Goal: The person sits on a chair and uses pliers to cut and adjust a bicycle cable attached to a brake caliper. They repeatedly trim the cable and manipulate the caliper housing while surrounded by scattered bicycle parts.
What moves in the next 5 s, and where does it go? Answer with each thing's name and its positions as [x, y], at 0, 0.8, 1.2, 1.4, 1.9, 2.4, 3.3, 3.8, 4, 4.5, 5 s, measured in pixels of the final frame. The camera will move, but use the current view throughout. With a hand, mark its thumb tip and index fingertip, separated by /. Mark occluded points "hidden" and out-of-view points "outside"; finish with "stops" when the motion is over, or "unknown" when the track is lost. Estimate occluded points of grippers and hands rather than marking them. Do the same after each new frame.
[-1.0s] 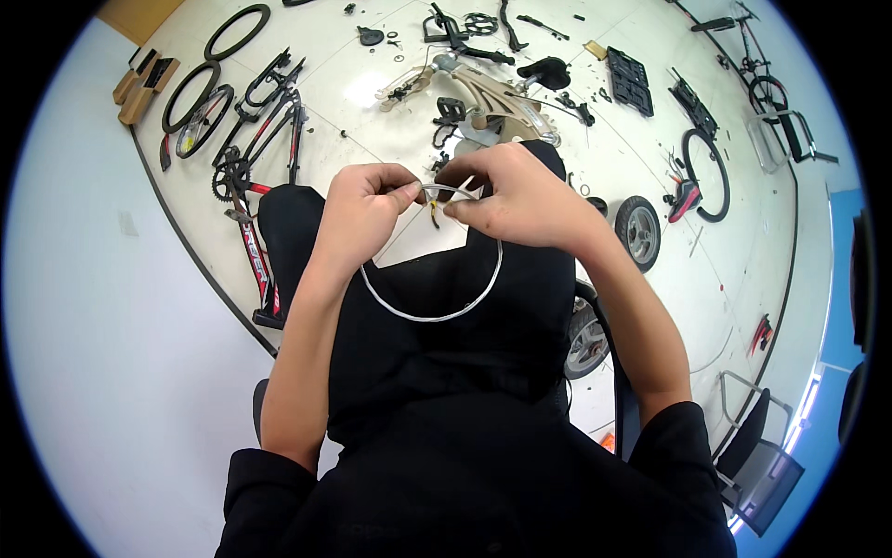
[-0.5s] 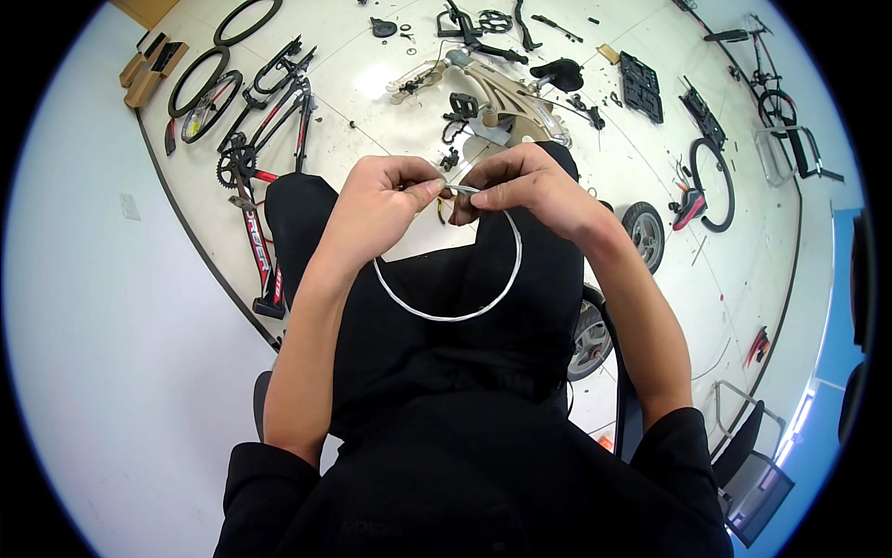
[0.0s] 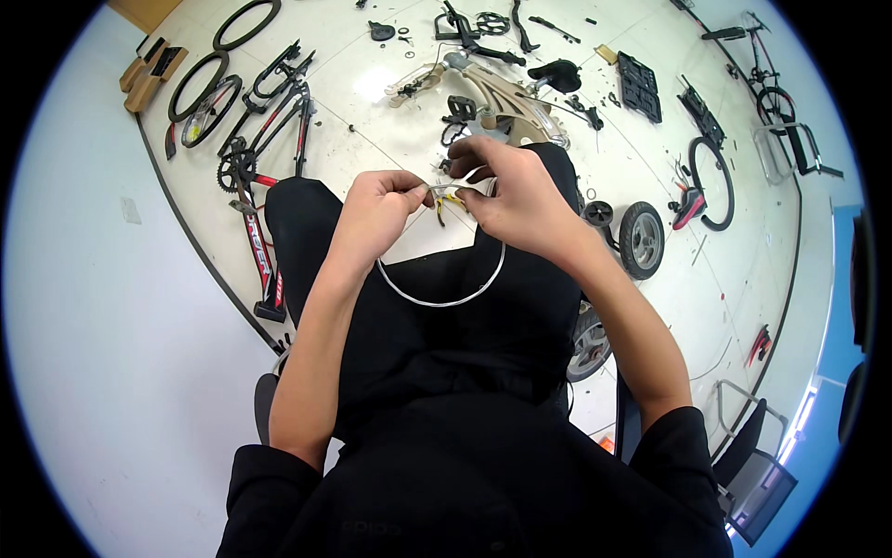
coiled silver bicycle cable: [440, 244] [450, 258] [448, 262] [449, 265] [428, 268] [440, 267] [472, 239] [466, 258] [453, 277] [441, 272] [436, 237]
left hand: [422, 191]/[432, 198] [435, 214]/[442, 212] [432, 229]/[442, 234] [430, 225]/[442, 237] [416, 217]/[425, 233] [434, 212]/[440, 221] [476, 174]/[473, 171] [465, 211]/[466, 202] [452, 230]/[456, 222] [424, 208]/[425, 209] [431, 198]/[429, 180]
right hand: [467, 185]/[459, 155] [478, 211]/[454, 194] [473, 217]/[459, 208] [467, 218]/[452, 213] [463, 226]/[440, 217] [459, 208]/[450, 202] [491, 174]/[483, 168] [480, 199]/[477, 214] [477, 215]/[473, 233] [460, 214]/[459, 207] [455, 182]/[453, 187]

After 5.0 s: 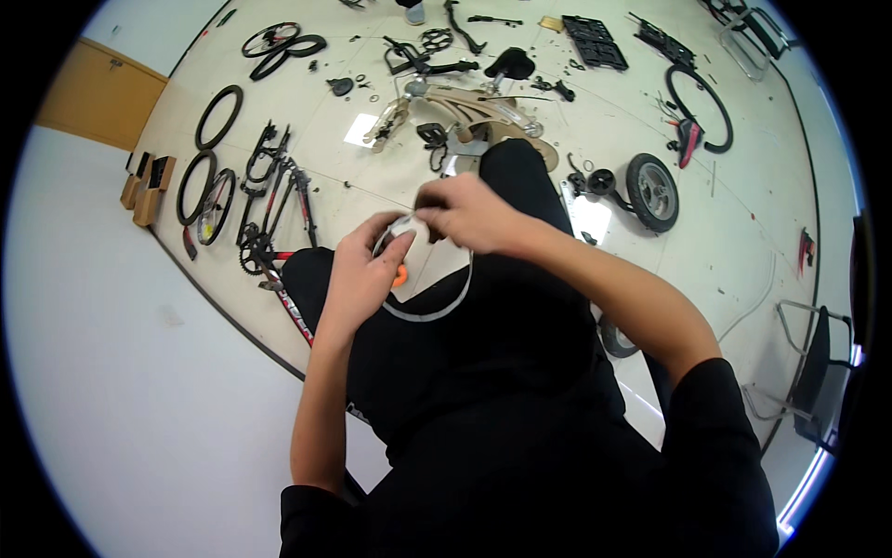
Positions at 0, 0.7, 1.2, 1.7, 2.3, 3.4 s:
coiled silver bicycle cable: [422, 268] [418, 205] [420, 185] [669, 156] [638, 327] hidden
left hand: [404, 237]/[401, 221] [331, 198]/[379, 183] [312, 203]/[382, 169] [313, 217]/[319, 217] [269, 202]/[287, 200] [208, 109]/[286, 78]
right hand: [422, 215]/[425, 219] [452, 158]/[443, 171] [462, 152]/[449, 163] [651, 162]/[646, 161] [650, 340]/[647, 339] [460, 89]/[465, 78]

